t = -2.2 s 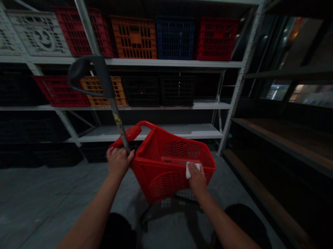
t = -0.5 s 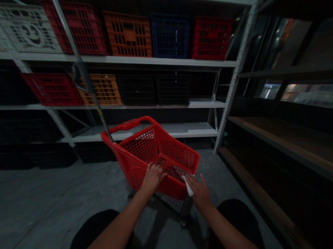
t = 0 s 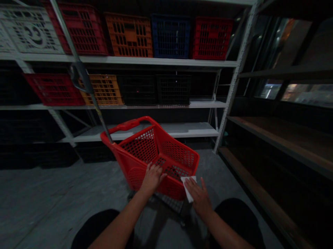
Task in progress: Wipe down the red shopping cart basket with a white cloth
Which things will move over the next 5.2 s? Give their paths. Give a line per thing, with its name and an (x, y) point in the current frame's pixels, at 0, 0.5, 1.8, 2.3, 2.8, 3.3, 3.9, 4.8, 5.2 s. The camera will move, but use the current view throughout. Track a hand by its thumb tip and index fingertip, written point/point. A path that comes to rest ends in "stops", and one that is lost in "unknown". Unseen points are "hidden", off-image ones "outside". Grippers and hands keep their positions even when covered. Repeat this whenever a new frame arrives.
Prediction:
red shopping cart: (154, 159) (153, 159) (152, 160) (153, 159) (153, 160) (152, 161) (153, 164) (150, 167) (150, 167)
white cloth: (188, 187) (189, 182) (188, 180) (195, 162) (194, 166) (195, 166) (192, 173) (182, 173) (176, 176)
left hand: (165, 174)/(163, 173) (165, 174)/(162, 173) (170, 178)/(169, 176) (186, 189)/(180, 184) (185, 193)/(179, 183) (183, 201)/(176, 190) (175, 209)/(166, 199) (172, 193)/(167, 195) (171, 194)/(167, 197)
right hand: (194, 193)/(185, 182) (191, 185)/(186, 180) (187, 184)/(186, 179) (195, 165)/(193, 166) (193, 168)/(191, 168) (196, 168)/(194, 167) (193, 174)/(190, 174) (185, 175)/(183, 173) (177, 176)/(175, 176)

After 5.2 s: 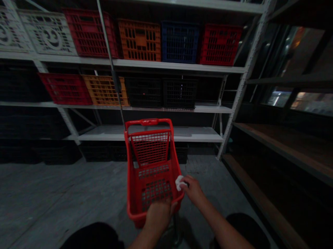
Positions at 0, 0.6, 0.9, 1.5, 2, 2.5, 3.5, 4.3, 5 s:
red shopping cart: (153, 172) (153, 171) (155, 170) (158, 169) (156, 170) (156, 171) (155, 170) (157, 172) (158, 167)
white cloth: (180, 183) (179, 192) (180, 189) (178, 192) (173, 198) (176, 171) (167, 190) (183, 162) (190, 150)
left hand: (174, 202)/(169, 205) (171, 205)/(167, 209) (171, 204)/(166, 208) (169, 202)/(163, 207) (164, 210)/(157, 212) (159, 213)/(151, 215) (164, 206)/(163, 203) (147, 213)/(146, 211) (158, 182)/(153, 185)
right hand: (181, 182)/(179, 182) (183, 188)/(178, 187) (184, 182)/(176, 177) (181, 189)/(179, 189) (177, 192)/(174, 194) (178, 173)/(176, 171) (173, 190)/(163, 186) (186, 165)/(179, 161) (190, 155)/(184, 151)

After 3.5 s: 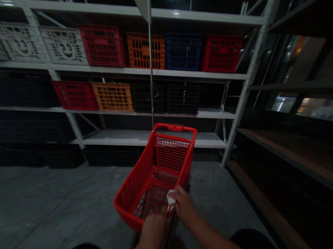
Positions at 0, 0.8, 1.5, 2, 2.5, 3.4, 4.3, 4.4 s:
red shopping cart: (159, 177) (161, 179) (162, 173) (161, 173) (162, 173) (154, 176) (151, 174) (151, 176)
white cloth: (171, 199) (187, 168) (194, 157) (200, 149) (200, 153) (201, 162) (195, 162) (186, 167)
left hand: (168, 217)/(166, 213) (150, 224)/(148, 221) (161, 189)/(157, 193) (161, 189)/(156, 192) (159, 190)/(155, 192) (152, 177)/(147, 183) (178, 166)/(172, 171) (178, 165)/(172, 170)
right hand: (177, 199)/(167, 194) (190, 172)/(183, 167) (194, 162)/(188, 158) (201, 150)/(198, 150) unknown

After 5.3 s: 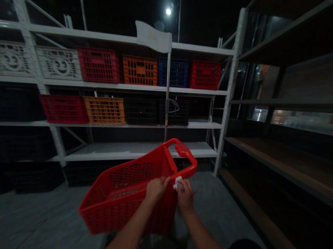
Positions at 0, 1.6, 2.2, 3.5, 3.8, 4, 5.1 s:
red shopping cart: (140, 190) (143, 186) (142, 186) (144, 185) (141, 184) (141, 184) (138, 181)
white cloth: (178, 183) hidden (188, 170) (192, 162) (173, 172) (165, 165) (159, 172)
left hand: (169, 178)/(164, 185) (163, 186)/(155, 188) (163, 188)/(155, 190) (172, 185)/(168, 188) (180, 188)/(170, 183) (175, 185)/(167, 185) (163, 187)/(157, 185)

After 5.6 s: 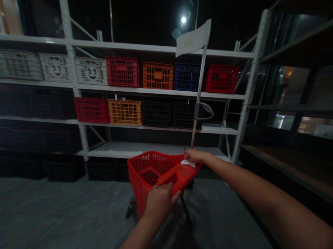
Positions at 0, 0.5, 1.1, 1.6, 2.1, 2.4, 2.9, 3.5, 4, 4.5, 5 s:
red shopping cart: (159, 180) (159, 180) (162, 181) (165, 182) (166, 182) (166, 181) (160, 183) stops
white cloth: (188, 163) (188, 158) (185, 167) (199, 169) (188, 182) (194, 162) (176, 166) (170, 166) (188, 175) (183, 174) (177, 170)
left hand: (178, 191)/(172, 190) (177, 192)/(172, 188) (176, 191)/(171, 186) (176, 194)/(170, 185) (172, 193)/(166, 184) (166, 194)/(160, 183) (166, 188)/(154, 187) (160, 188)/(149, 186) (162, 188)/(153, 175) (175, 183)/(164, 171) (176, 182)/(166, 172)
right hand: (188, 161)/(186, 164) (188, 159)/(187, 161) (189, 169)/(186, 169) (202, 171)/(200, 169) (193, 181)/(190, 179) (198, 163)/(195, 163) (177, 171)/(174, 171) (173, 167)/(171, 169) (190, 173)/(187, 173) (183, 175)/(182, 176) (175, 165)/(175, 170)

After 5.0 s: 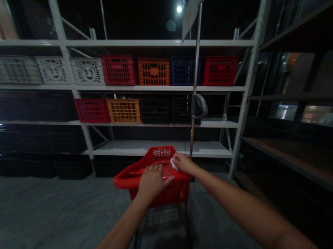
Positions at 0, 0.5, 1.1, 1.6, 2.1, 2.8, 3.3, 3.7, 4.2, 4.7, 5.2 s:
red shopping cart: (159, 177) (158, 177) (160, 175) (161, 173) (161, 175) (163, 175) (161, 175) (161, 176) (165, 174) (169, 173) (170, 175)
white cloth: (174, 164) (181, 167) (176, 171) (191, 162) (176, 166) (193, 155) (194, 160) (195, 164) (196, 170) (199, 168) (198, 178)
right hand: (172, 160)/(172, 164) (186, 172)/(180, 173) (175, 179)/(172, 168) (194, 162)/(189, 162) (179, 164)/(180, 168) (195, 156)/(192, 156) (185, 167)/(188, 169) unknown

